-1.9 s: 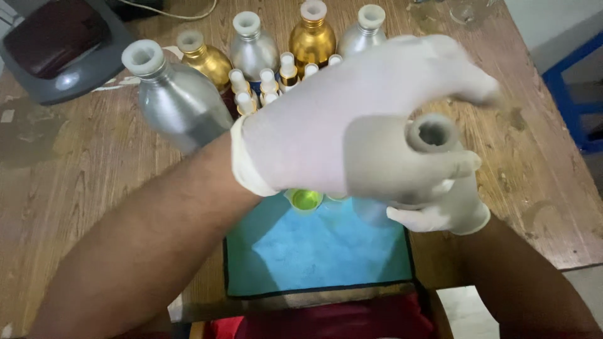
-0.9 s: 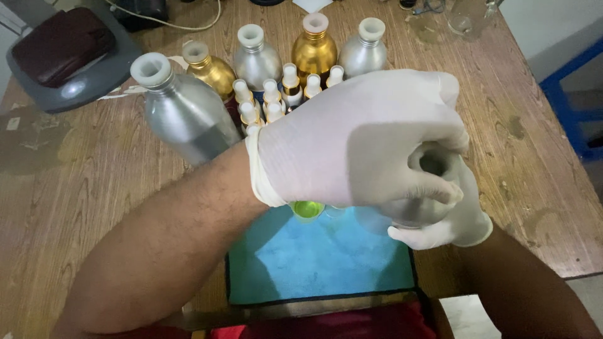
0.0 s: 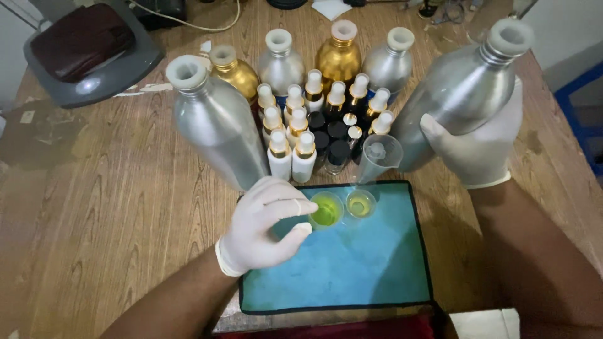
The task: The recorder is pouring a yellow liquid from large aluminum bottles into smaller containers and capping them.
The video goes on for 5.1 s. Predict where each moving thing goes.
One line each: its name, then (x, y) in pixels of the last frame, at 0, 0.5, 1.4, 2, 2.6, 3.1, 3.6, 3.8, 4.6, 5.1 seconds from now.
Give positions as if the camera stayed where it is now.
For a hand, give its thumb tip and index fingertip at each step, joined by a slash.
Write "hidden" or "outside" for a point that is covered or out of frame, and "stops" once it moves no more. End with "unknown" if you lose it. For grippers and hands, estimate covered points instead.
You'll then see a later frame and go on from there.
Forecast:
white plastic bottle plug: (510, 38) (491, 45) stops
left hand: (306, 227)/(310, 210) (309, 227)/(312, 204) (312, 221)/(312, 195) (317, 226)/(321, 194) (320, 230)/(324, 194) (320, 233)/(325, 186) (323, 237)/(328, 187) stops
right hand: (424, 124)/(476, 73) (413, 122)/(455, 80) (450, 221)/(446, 190) (373, 233)/(381, 202) (367, 235)/(360, 201) (361, 232)/(357, 200) (359, 224)/(355, 199) (357, 226)/(355, 202) (354, 221)/(353, 207) (356, 222)/(350, 196)

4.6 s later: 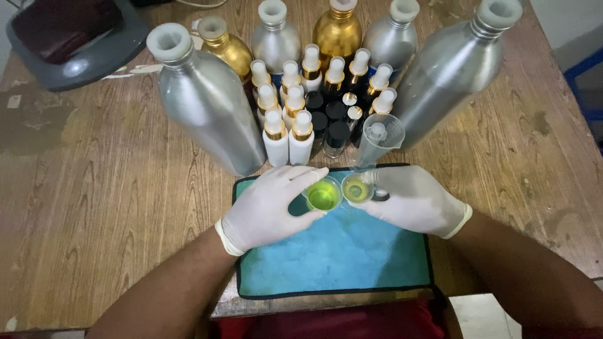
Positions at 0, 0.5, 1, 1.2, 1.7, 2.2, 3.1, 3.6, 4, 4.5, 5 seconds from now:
large aluminum bottle: (209, 104) (209, 104) (209, 104) (209, 104) (209, 104) (209, 104) (209, 104) (209, 104) (211, 109) (190, 146) (255, 176)
white plastic bottle plug: (170, 41) (170, 41) (170, 41) (170, 41) (170, 41) (170, 41) (170, 41) (170, 41) (173, 50) (120, 96) (240, 145)
small clear measuring cylinder: (356, 189) (347, 188) (343, 187) (341, 186) (339, 187) (350, 185) (367, 189) (367, 189) (367, 189) (367, 189) hidden
left hand: (322, 215)/(325, 171) (324, 217)/(324, 168) (323, 216)/(324, 165) (323, 216)/(324, 165) (321, 216)/(323, 165) (320, 219)/(320, 162) (299, 209)/(286, 188) (237, 150)/(128, 88) (247, 141)/(182, 91) (228, 180)/(183, 104) (268, 224)/(262, 143)
right hand: (353, 204)/(352, 190) (354, 204)/(349, 177) (358, 201)/(353, 171) (355, 189)/(359, 179) (357, 188)/(353, 177) (355, 199)/(352, 169) (365, 214)/(366, 179) (425, 265)/(419, 218) (414, 243)/(383, 183) (405, 211)/(381, 155) (288, 230)/(269, 112)

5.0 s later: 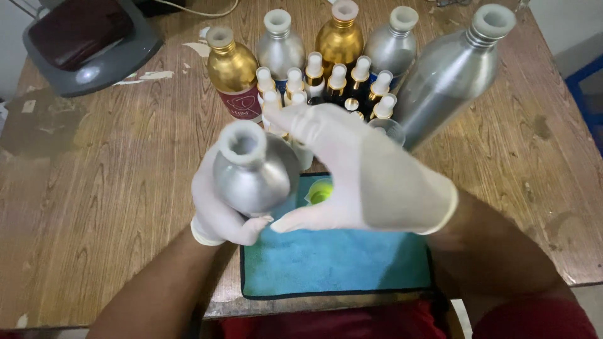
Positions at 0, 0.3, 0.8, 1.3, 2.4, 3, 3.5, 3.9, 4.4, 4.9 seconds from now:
large aluminum bottle: (256, 174) (257, 181) (266, 182) (262, 183) (259, 183) (265, 179) (264, 180) (261, 185) stops
white plastic bottle plug: (242, 143) (248, 151) (256, 155) (252, 153) (247, 153) (257, 147) (258, 149) (255, 149) (251, 151) (250, 152)
left hand: (269, 221)/(263, 143) (242, 224)/(229, 123) (240, 194)/(276, 128) (225, 170)/(258, 109) (240, 178)/(265, 124) (251, 170)/(264, 109) (249, 171)/(261, 115) (259, 176)/(246, 94) (240, 178)/(273, 128) (238, 180)/(273, 128)
right hand: (287, 226)/(270, 112) (262, 228)/(244, 132) (270, 223)/(255, 146) (273, 232)/(258, 142) (267, 232)/(252, 144) (271, 227)/(254, 141) (270, 229)/(252, 146) (267, 230)/(251, 138) (266, 231)/(248, 146) (266, 230)/(245, 137)

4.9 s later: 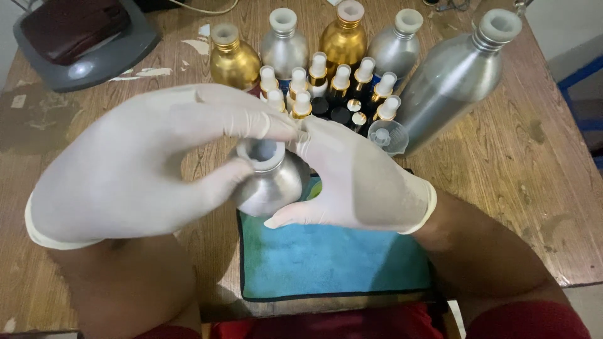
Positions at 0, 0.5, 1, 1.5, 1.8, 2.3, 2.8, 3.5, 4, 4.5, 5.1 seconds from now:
large aluminum bottle: (269, 183) (268, 184) (271, 189) (274, 191) (277, 193) (269, 179) (261, 180) (267, 188) (291, 199) (312, 200) (316, 195)
white plastic bottle plug: (261, 151) (262, 154) (265, 131) (335, 184) hidden hidden hidden hidden hidden hidden hidden
small clear measuring cylinder: hidden hidden hidden hidden (369, 191) (369, 191) (371, 189) (379, 182) (384, 184) (388, 188) (389, 188)
left hand: (248, 179)/(286, 127) (252, 183)/(293, 140) (289, 167)/(288, 107) (345, 201)/(366, 156) (303, 206)/(281, 69) (264, 226)/(228, 120) (288, 236)/(258, 144) (288, 232)/(263, 151) (297, 244)/(275, 155) (302, 243)/(299, 159) (302, 233)/(303, 154)
right hand: (272, 229)/(254, 135) (274, 228)/(263, 142) (278, 232)/(261, 145) (376, 187)/(337, 130) (417, 259)/(400, 209) (390, 206)/(391, 198) (367, 211)/(366, 183) (368, 195)/(367, 180) (371, 200)/(375, 181) (371, 207)/(369, 185) (370, 208)/(373, 186)

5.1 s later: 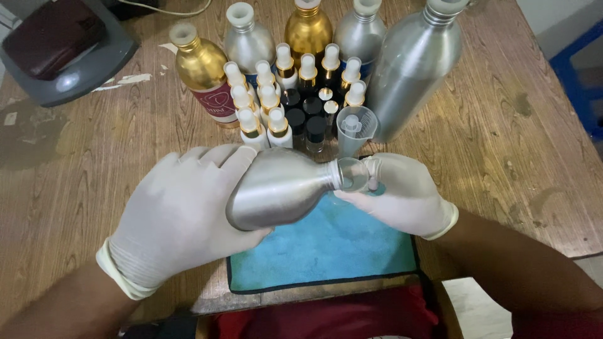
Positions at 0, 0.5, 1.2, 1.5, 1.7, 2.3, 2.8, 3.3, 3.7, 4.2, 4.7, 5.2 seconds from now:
large aluminum bottle: (275, 188) (275, 187) (276, 186) (278, 185) (278, 185) (278, 185) (277, 185) (276, 185) (257, 184) (225, 193) (239, 199) (229, 189)
small clear measuring cylinder: (351, 175) (350, 175) (349, 175) (352, 175) (353, 175) (352, 175) (352, 174) (352, 174) (343, 174) (327, 177) (322, 177) (333, 171)
left hand: (264, 228)/(255, 148) (262, 225)/(254, 142) (262, 223)/(255, 142) (263, 222)/(258, 140) (263, 222)/(258, 141) (264, 222)/(258, 140) (263, 223)/(257, 140) (265, 226)/(257, 140) (272, 230)/(231, 140) (259, 239)/(225, 156) (262, 246)/(231, 157) (255, 236)/(233, 155)
right hand: (343, 197)/(345, 174) (341, 196)/(342, 173) (339, 195)/(349, 180) (342, 196)/(343, 173) (342, 196)/(347, 175) (340, 195)/(349, 176) (341, 195)/(351, 179) (341, 195)/(355, 181) (338, 193)/(338, 176) (337, 192)/(333, 166) (334, 188)/(329, 162) (331, 187)/(333, 169)

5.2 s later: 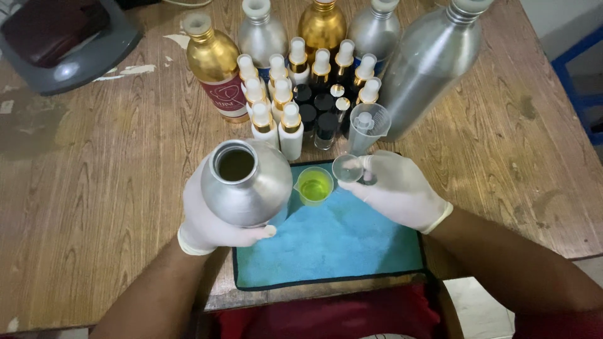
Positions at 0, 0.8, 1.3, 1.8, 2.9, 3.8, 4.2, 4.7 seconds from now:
large aluminum bottle: (247, 184) (252, 188) (251, 189) (245, 194) (243, 203) (247, 194) stops
white plastic bottle plug: hidden (409, 202) (263, 130) (236, 155) (237, 166) (240, 168) (239, 166) (237, 171)
left hand: (271, 232)/(252, 150) (272, 237)/(255, 150) (271, 240)/(257, 150) (268, 239)/(261, 149) (266, 242)/(265, 159) (271, 239)/(259, 165) (275, 236)/(260, 151) (272, 239)/(252, 138)
right hand: (345, 186)/(346, 168) (400, 210)/(402, 202) (282, 146)/(262, 91) (253, 164)/(222, 126) (239, 193)/(205, 155) (234, 204)/(202, 130) (231, 202)/(197, 119) (238, 190)/(202, 121)

